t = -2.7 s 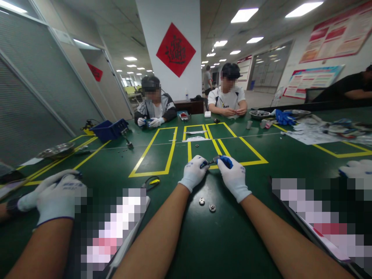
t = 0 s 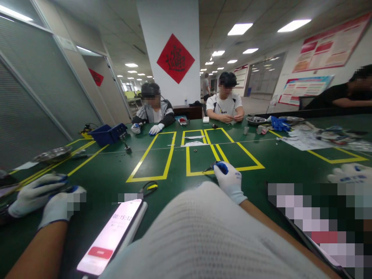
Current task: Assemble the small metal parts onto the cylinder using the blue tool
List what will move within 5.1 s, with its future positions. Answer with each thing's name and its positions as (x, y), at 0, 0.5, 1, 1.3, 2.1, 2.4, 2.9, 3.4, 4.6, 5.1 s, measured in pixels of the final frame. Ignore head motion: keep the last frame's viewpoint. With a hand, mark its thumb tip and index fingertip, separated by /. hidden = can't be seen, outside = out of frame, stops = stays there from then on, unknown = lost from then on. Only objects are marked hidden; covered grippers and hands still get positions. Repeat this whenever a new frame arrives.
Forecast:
metal cylinder with shaft: (212, 168) (211, 168) (212, 168) (213, 168) (206, 167) (205, 168) (204, 167) (204, 165) (205, 168) (206, 167)
right hand: (216, 165)/(216, 164) (216, 166)/(216, 165) (216, 166)/(215, 167) (215, 166)/(216, 163) (208, 171)/(207, 165) (208, 172)/(207, 165) (208, 173)/(206, 165) (209, 171)/(208, 166) (202, 176)/(204, 180) (202, 175)/(204, 179)

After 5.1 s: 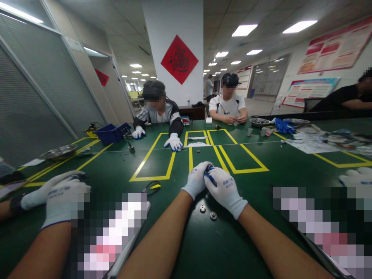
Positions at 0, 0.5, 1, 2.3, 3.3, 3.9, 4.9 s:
metal cylinder with shaft: (209, 168) (209, 168) (208, 168) (233, 170) (241, 169) stops
left hand: (210, 173)/(213, 166) (210, 172)/(213, 165) (209, 172)/(212, 165) (209, 170)/(209, 160) (199, 164)/(199, 159) (201, 165)/(201, 162) (201, 165)/(202, 162)
right hand: (206, 176)/(208, 180) (206, 176)/(208, 180) (207, 176)/(207, 179) (233, 172)/(234, 168) (209, 175)/(211, 166) (199, 150)/(203, 146) (214, 174)/(215, 167)

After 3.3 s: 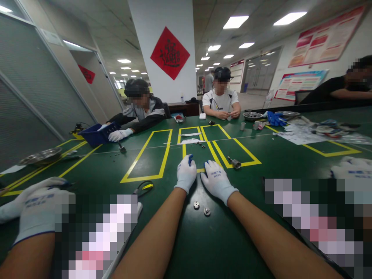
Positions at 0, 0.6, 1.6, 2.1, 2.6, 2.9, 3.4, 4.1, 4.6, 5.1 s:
metal cylinder with shaft: (235, 164) (235, 164) (235, 164) (231, 161) (218, 164) (212, 163) (204, 165) (203, 166) (201, 164) (199, 164)
left hand: (192, 161)/(192, 156) (193, 162)/(194, 159) (194, 162)/(194, 159) (217, 180)/(210, 176) (215, 182)/(213, 178) (208, 170)/(209, 155) (204, 169)/(205, 160) (206, 170)/(205, 163) (205, 168)/(203, 159) (201, 167)/(202, 159)
right hand: (202, 172)/(204, 163) (192, 147)/(196, 142) (207, 170)/(207, 163) (229, 166)/(229, 160) (214, 165)/(216, 158) (209, 163)/(210, 159) (206, 165)/(205, 163) (206, 165)/(204, 167) (210, 160)/(208, 163) (205, 165)/(200, 163)

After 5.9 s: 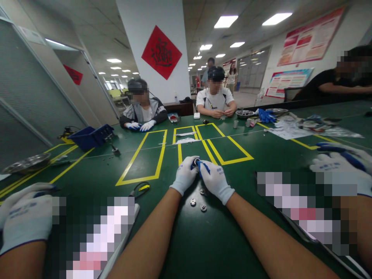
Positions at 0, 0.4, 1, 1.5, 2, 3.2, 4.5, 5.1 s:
right hand: (201, 164)/(196, 164) (199, 165)/(195, 165) (199, 166)/(194, 163) (197, 168)/(193, 163) (198, 167)/(194, 162) (198, 167)/(195, 161) (200, 166)/(195, 162) (202, 162)/(203, 157)

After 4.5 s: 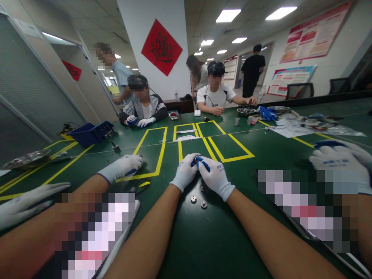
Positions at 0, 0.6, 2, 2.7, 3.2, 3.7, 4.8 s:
metal cylinder with shaft: (197, 160) (197, 159) (228, 156) stops
metal cylinder with shaft: hidden (144, 161) (144, 161) (144, 161) (144, 161) (144, 161) (177, 149)
left hand: (197, 162)/(200, 156) (199, 163)/(199, 155) (204, 152)/(204, 159) (222, 165)/(215, 165) (224, 174)/(216, 174) (209, 149)/(203, 154) (181, 150)/(177, 151)
right hand: (200, 163)/(195, 160) (203, 160)/(204, 155) (204, 160)/(206, 149) (202, 166)/(207, 148) (204, 163)/(205, 146) (204, 163)/(207, 150) (206, 160)/(204, 155)

